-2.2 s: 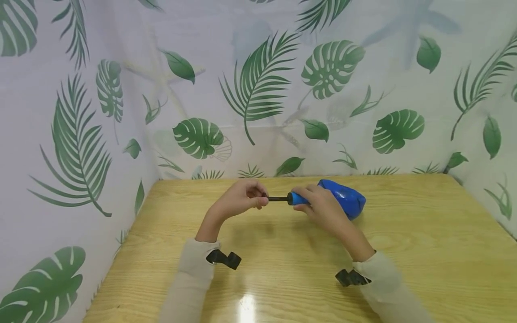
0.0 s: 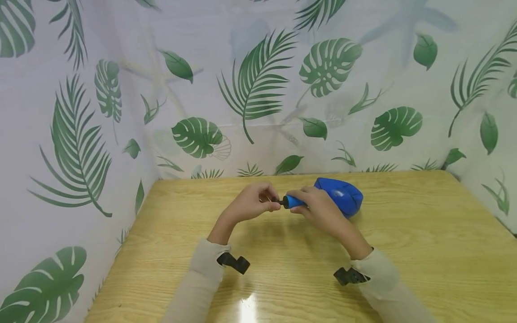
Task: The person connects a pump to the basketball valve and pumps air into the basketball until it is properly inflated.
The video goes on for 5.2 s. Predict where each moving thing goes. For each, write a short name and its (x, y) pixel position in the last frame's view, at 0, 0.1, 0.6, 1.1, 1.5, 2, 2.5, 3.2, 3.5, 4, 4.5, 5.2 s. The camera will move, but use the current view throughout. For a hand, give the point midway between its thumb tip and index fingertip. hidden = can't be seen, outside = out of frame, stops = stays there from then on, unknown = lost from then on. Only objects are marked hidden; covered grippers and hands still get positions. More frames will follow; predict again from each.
blue and black hand pump: (293, 202) (292, 201) (293, 197) (299, 195) (294, 199) (293, 202) (301, 195) (302, 196) (299, 199) (297, 200) (302, 193) (304, 194)
left hand: (285, 200) (285, 200) (269, 193) (260, 191) (278, 198) (286, 199) (264, 190) (271, 195) (287, 199) (289, 198) (264, 189) (276, 192)
right hand: (294, 199) (293, 199) (296, 195) (300, 193) (295, 198) (295, 199) (302, 193) (304, 194) (300, 197) (298, 198) (304, 191) (306, 192)

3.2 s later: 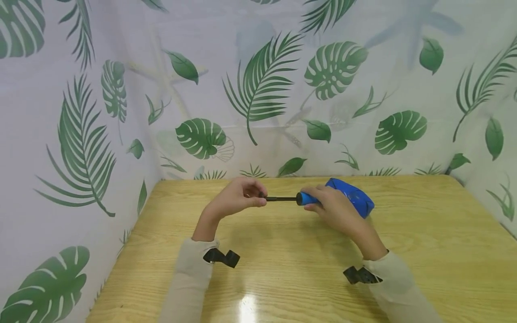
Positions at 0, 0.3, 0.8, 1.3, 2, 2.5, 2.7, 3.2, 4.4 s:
left hand: (274, 197) (290, 201) (293, 200) (268, 191) (279, 194) (291, 200) (290, 199) (282, 197) (294, 200)

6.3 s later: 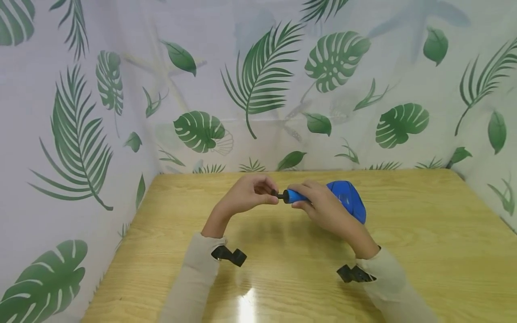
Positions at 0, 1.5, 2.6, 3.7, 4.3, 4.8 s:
left hand: (284, 194) (269, 186) (283, 196) (284, 196) (258, 187) (272, 192)

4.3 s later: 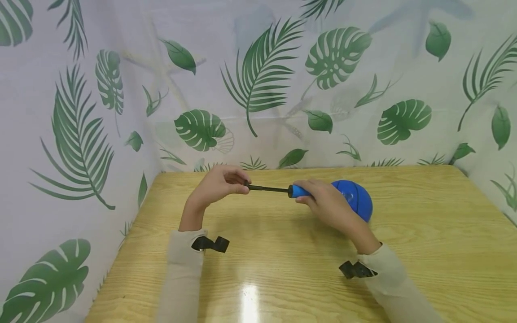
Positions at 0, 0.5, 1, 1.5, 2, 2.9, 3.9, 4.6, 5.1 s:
blue and black hand pump: (297, 191) (297, 193) (295, 194) (300, 187) (300, 188) (299, 190) (301, 190) (310, 183) (301, 187)
left hand: (259, 185) (273, 190) (286, 192) (263, 182) (275, 186) (274, 186) (291, 188) (268, 175) (281, 183)
right hand: (299, 189) (297, 191) (296, 193) (303, 187) (302, 187) (301, 189) (301, 188) (312, 180) (303, 185)

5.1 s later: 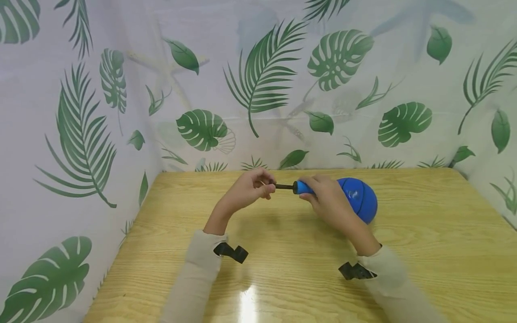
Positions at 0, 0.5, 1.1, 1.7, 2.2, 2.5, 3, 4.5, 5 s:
blue and black hand pump: (302, 188) (298, 189) (310, 184) (299, 190) (312, 182) (310, 186) (300, 190) (295, 193) (309, 187)
left hand: (282, 184) (288, 187) (272, 178) (290, 187) (271, 177) (283, 186) (292, 189) (285, 190) (267, 182)
right hand: (304, 185) (301, 188) (311, 182) (301, 189) (315, 180) (311, 184) (302, 189) (298, 192) (311, 185)

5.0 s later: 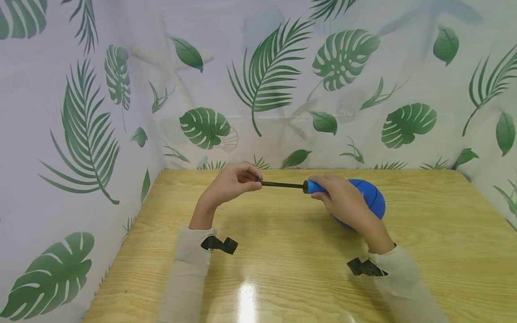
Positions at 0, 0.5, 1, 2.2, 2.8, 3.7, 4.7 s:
blue and black hand pump: (312, 187) (301, 193) (299, 194) (304, 194) (313, 186) (303, 194) (308, 190)
left hand: (270, 181) (291, 191) (287, 191) (295, 193) (275, 183) (294, 193) (289, 189)
right hand: (314, 185) (303, 192) (302, 193) (305, 193) (314, 185) (304, 192) (309, 189)

